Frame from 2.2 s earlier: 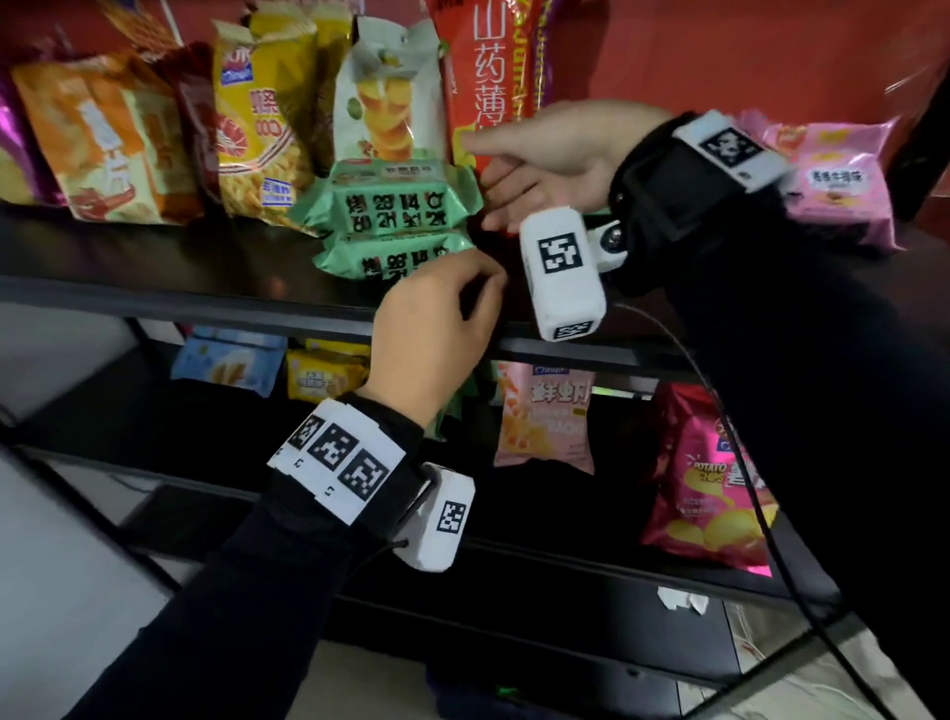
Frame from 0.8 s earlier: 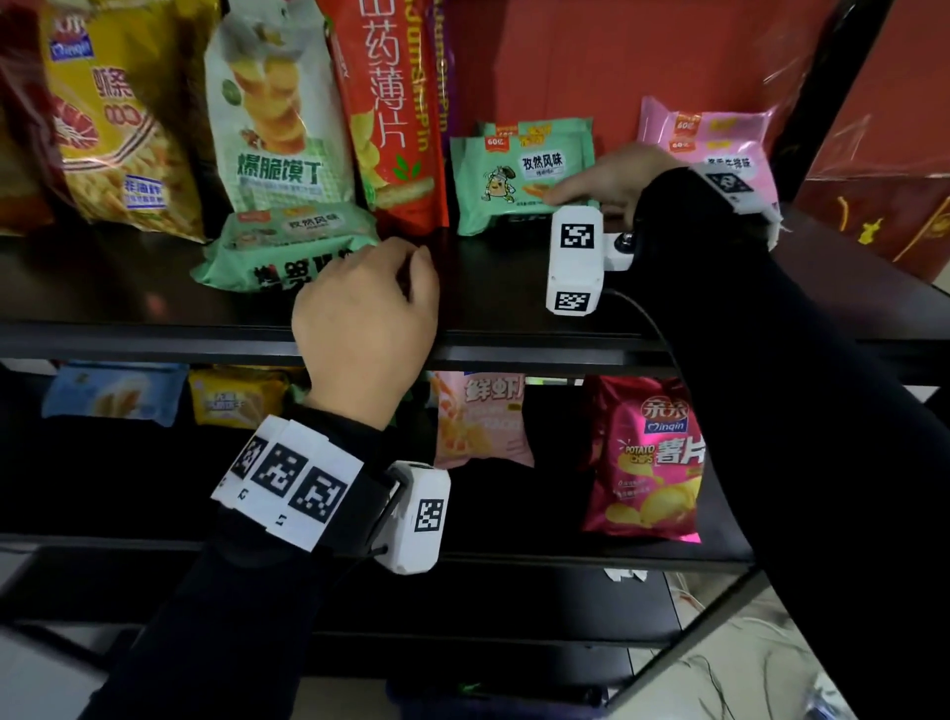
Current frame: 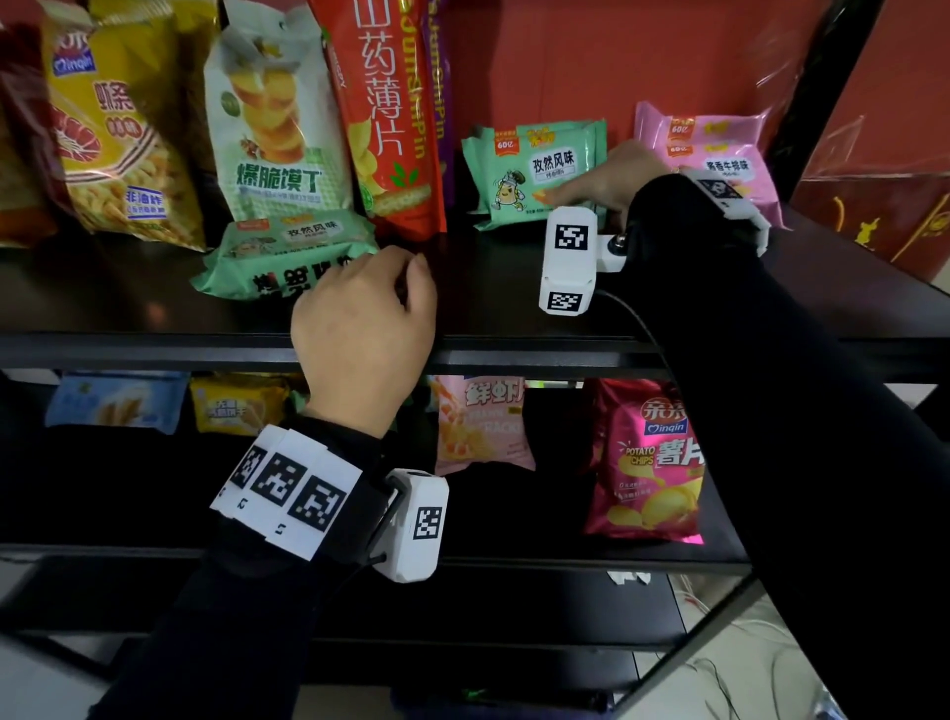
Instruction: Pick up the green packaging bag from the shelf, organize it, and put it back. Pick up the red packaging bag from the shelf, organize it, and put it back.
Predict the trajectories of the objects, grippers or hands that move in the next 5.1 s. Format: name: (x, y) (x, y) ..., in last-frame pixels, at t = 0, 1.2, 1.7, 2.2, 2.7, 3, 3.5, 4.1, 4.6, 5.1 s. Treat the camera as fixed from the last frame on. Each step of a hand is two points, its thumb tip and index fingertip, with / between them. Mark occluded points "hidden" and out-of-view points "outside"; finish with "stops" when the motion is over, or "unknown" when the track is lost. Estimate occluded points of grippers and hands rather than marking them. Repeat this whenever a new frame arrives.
small green snack packet: (536, 174) hidden (540, 147) (540, 147) hidden hidden hidden hidden hidden hidden
small green snack packet: (283, 255) (397, 163) (548, 194) (540, 187) (489, 204) stops
tall red yam chips bag: (384, 107) (384, 107) (384, 107) (384, 107) (384, 107) (357, 64) (271, 2) (242, 36) outside (268, 79)
left hand: (413, 255)/(415, 267) (357, 287)/(363, 289) (415, 262)/(418, 281) (411, 265)/(424, 284) (376, 227)/(398, 242) (309, 162)/(319, 176) (356, 147)/(346, 104) (295, 44)/(301, 18) outside (272, 44)/(309, 66)
right hand: (544, 195)/(586, 193) (444, 176)/(453, 157) (585, 211)/(613, 203) (574, 178)/(604, 156) (562, 61)/(571, 34) (333, 111)/(407, 91) outside/(316, 40) (275, 109)/(293, 46) (261, 104)/outside (337, 96)/outside

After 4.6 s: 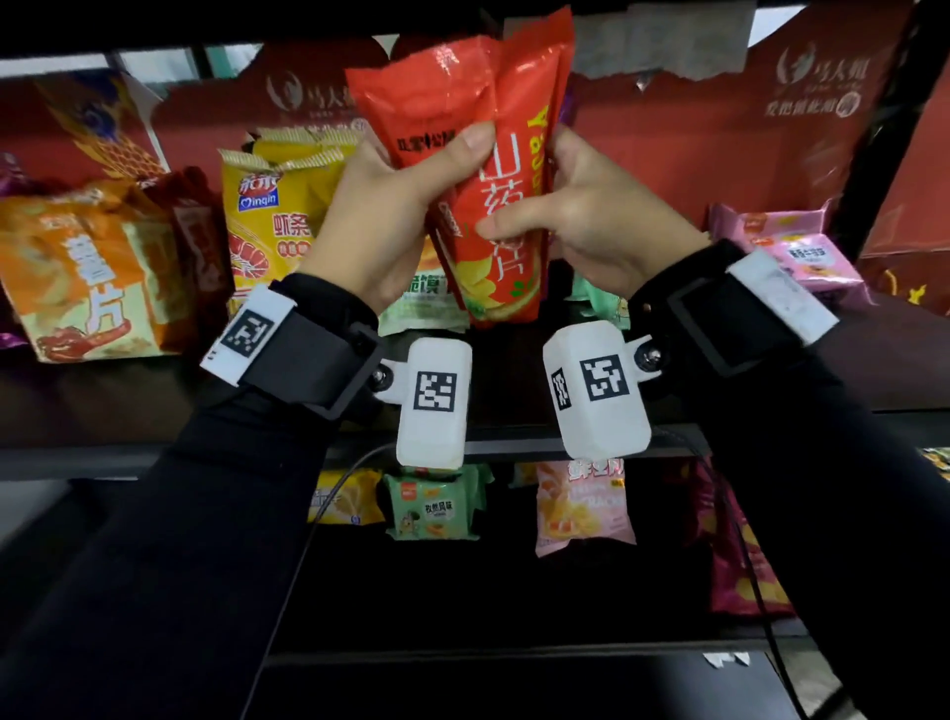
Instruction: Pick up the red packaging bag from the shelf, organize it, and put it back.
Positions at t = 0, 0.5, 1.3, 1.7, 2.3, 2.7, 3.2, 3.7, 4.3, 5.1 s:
tall red yam chips bag: (482, 171) (517, 222) (512, 225) (520, 190) (557, 178) (540, 193) (543, 212) (533, 219) (514, 226) (513, 225)
left hand: (486, 154)/(479, 121) (492, 192)/(515, 205) (507, 187)/(496, 154) (549, 225)/(503, 145) (560, 323)/(546, 221) (566, 327)/(545, 271) (568, 304)/(543, 233) (558, 277)/(493, 240) (496, 207)/(522, 236) (494, 166)/(493, 166)
right hand: (476, 236)/(488, 145) (535, 226)/(524, 148) (518, 256)/(522, 194) (571, 148)/(532, 213) (567, 222)/(580, 137) (531, 217)/(524, 201) (492, 229)/(527, 213) (505, 218)/(500, 226) (506, 247)/(499, 241) (512, 206)/(523, 178)

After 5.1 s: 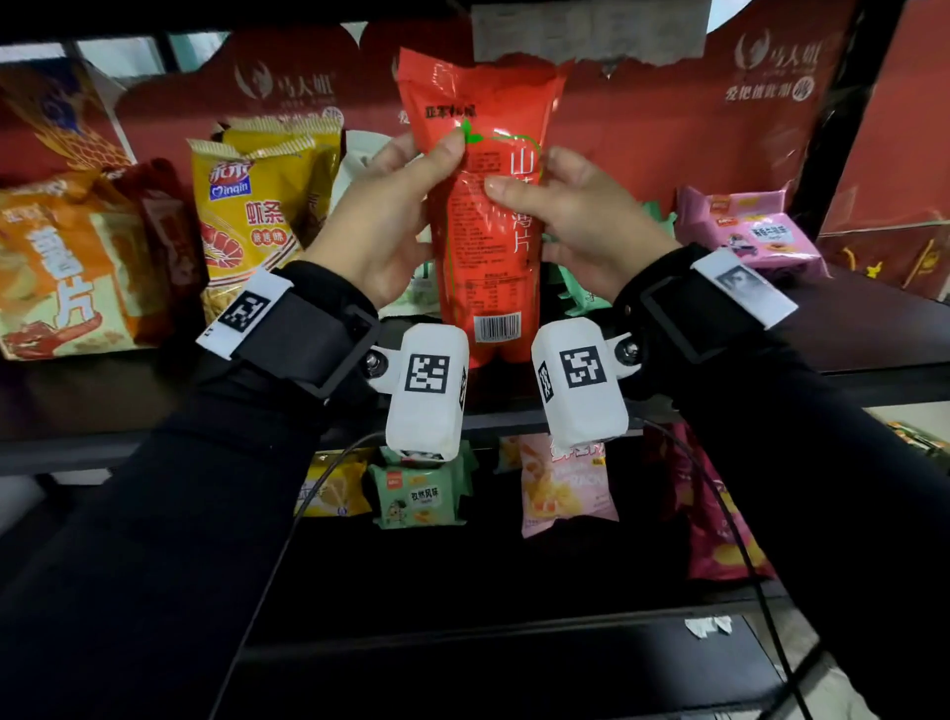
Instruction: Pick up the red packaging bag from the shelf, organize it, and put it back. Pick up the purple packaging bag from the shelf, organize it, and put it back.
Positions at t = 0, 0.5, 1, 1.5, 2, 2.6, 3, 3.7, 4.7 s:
tall red yam chips bag: (485, 205) (475, 212) (501, 164) (476, 156) (700, 163) (782, 188) (787, 191) (806, 162) (806, 162)
tall purple yam chips bag: (449, 108) (449, 108) (449, 108) (449, 108) (449, 108) (449, 108) (449, 108) (449, 108) (518, 135)
left hand: (464, 146)/(463, 145) (495, 188)/(471, 215) (506, 135)/(501, 156) (486, 170)/(490, 166) (512, 322)/(522, 321) (527, 347)/(529, 345) (527, 344)/(530, 342) (488, 334)/(490, 334) (479, 277)/(431, 246)
right hand: (483, 185)/(493, 159) (492, 155)/(461, 187) (509, 143)/(479, 169) (512, 226)/(550, 161) (653, 227)/(703, 199) (732, 270)/(828, 250) (743, 280)/(836, 245) (530, 179)/(549, 166) (511, 106)/(544, 111)

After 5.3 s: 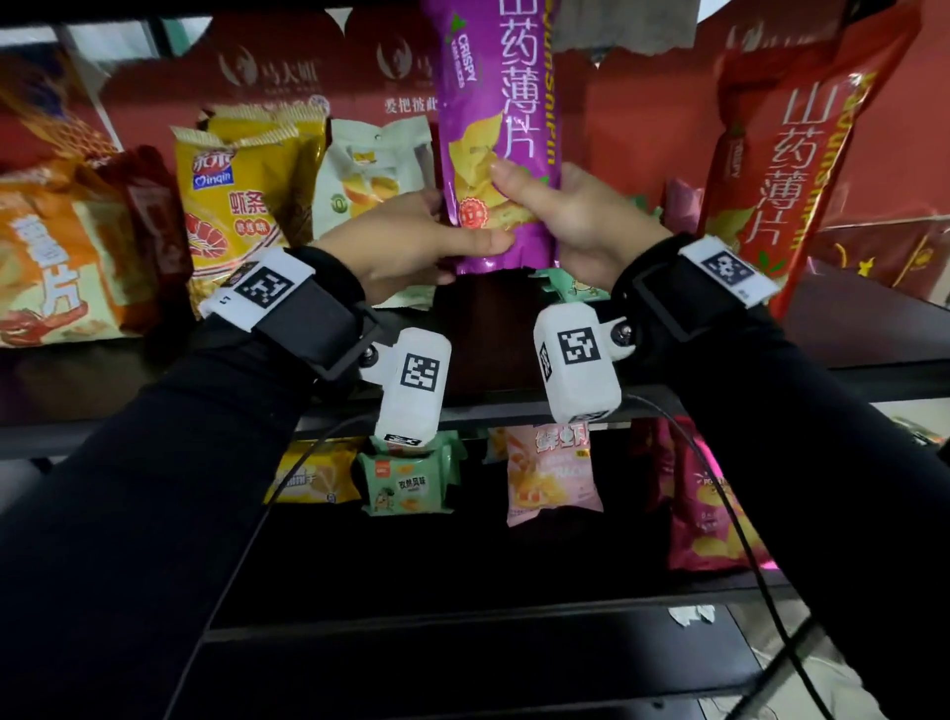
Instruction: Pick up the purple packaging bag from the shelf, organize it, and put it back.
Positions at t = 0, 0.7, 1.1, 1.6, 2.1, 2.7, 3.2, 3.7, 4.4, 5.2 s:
tall purple yam chips bag: (500, 126) (471, 182) (471, 192) (481, 185) (466, 129) (503, 144) (509, 155) (521, 165) (459, 129) (460, 138)
left hand: (518, 239)/(502, 206) (480, 193)/(477, 170) (466, 118)/(476, 115) (449, 77)/(458, 76) (416, 102)/(486, 201) (499, 200)/(515, 161) (512, 169)/(527, 172) (494, 196)/(517, 142) (406, 72)/(468, 151) (475, 254)/(480, 190)
right hand: (488, 178)/(475, 183) (470, 213)/(461, 190) (477, 200)/(474, 175) (502, 97)/(505, 85) (498, 120)/(506, 71) (516, 191)/(509, 172) (505, 183)/(496, 171) (511, 210)/(527, 131) (504, 185)/(481, 90) (476, 219)/(486, 142)

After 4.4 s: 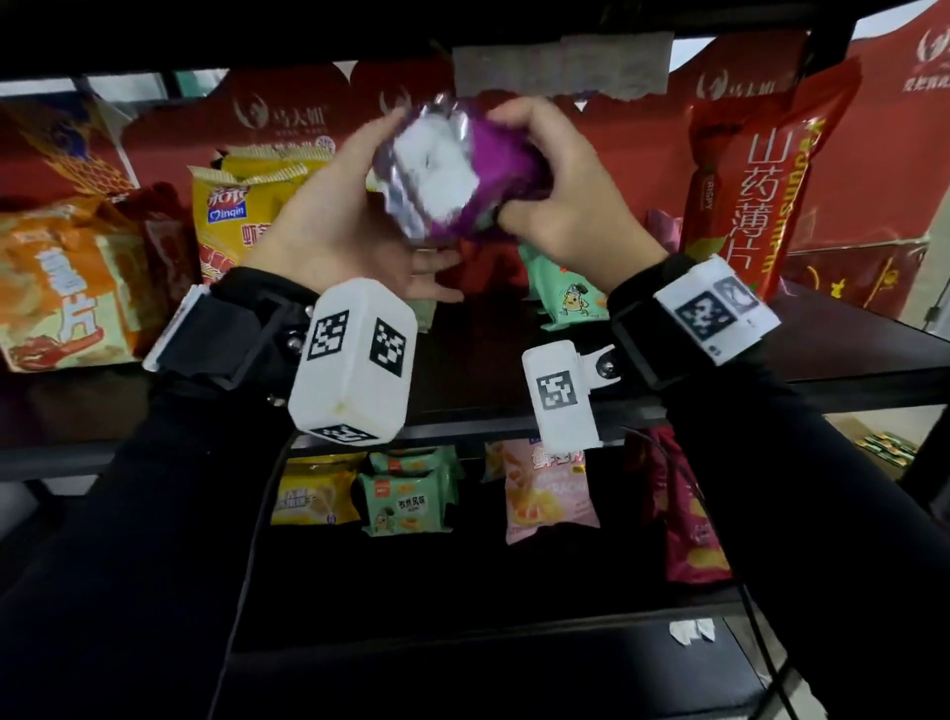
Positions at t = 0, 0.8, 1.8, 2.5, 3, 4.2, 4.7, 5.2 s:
tall red yam chips bag: (757, 190) (757, 190) (757, 190) (757, 190) (757, 190) (662, 132) (481, 210) (481, 214)
tall purple yam chips bag: (460, 171) (461, 177) (480, 149) (462, 175) (471, 203) (418, 177) stops
left hand: (412, 122)/(467, 188) (474, 280)/(477, 222) (490, 198)/(461, 177) (383, 349)/(392, 349) (388, 348)/(394, 357) (400, 350)/(403, 360) (393, 349)/(401, 362) (393, 349)/(398, 359)
right hand: (500, 219)/(479, 137) (475, 248)/(483, 180) (494, 226)/(489, 203) (446, 236)/(478, 220) (465, 265)/(475, 257) (595, 189)/(687, 177) (454, 265)/(503, 247) (455, 220)/(532, 174)

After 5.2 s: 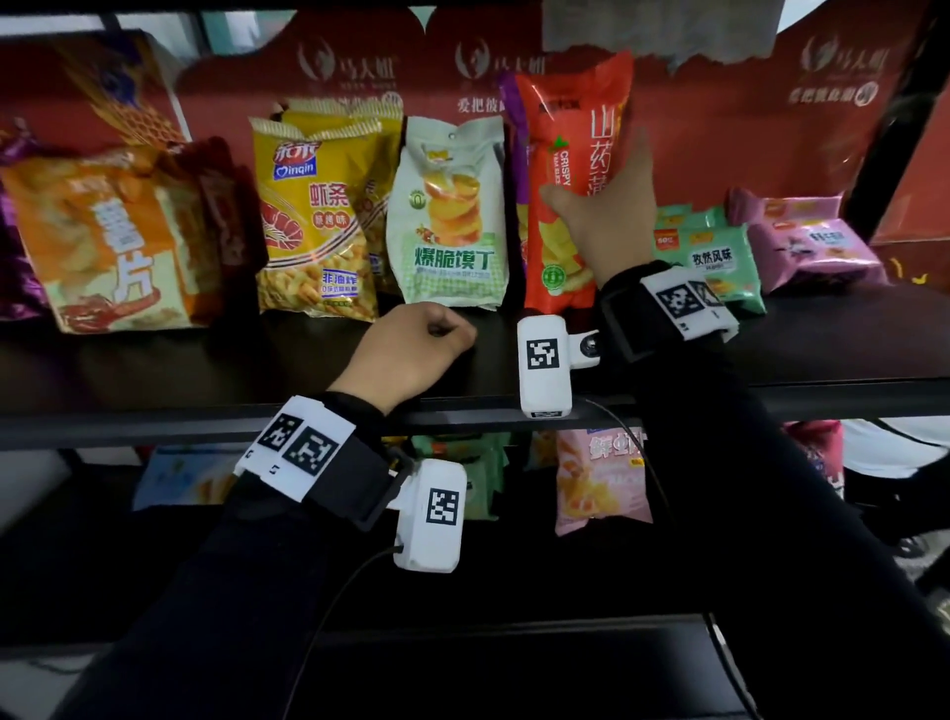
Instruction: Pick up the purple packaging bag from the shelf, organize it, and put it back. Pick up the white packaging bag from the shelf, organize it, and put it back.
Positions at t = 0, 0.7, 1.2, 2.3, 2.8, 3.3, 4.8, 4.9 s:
white and pale green snack bag: (448, 212) (448, 212) (446, 210) (437, 240) (434, 249) (426, 246) (417, 229) (422, 239)
left hand: (472, 324)/(478, 335) (453, 299)/(458, 298) (455, 266)/(431, 262) (415, 296)/(409, 262) (408, 273)/(408, 250) (386, 260)/(378, 230) (403, 274)/(407, 221) (415, 251)/(424, 218)
right hand: (547, 186)/(632, 138) (550, 181)/(639, 120) (450, 243)/(473, 232) (438, 295)/(467, 236) (455, 267)/(458, 245) (443, 287)/(452, 249) (465, 209)/(435, 217) (442, 242)/(442, 230)

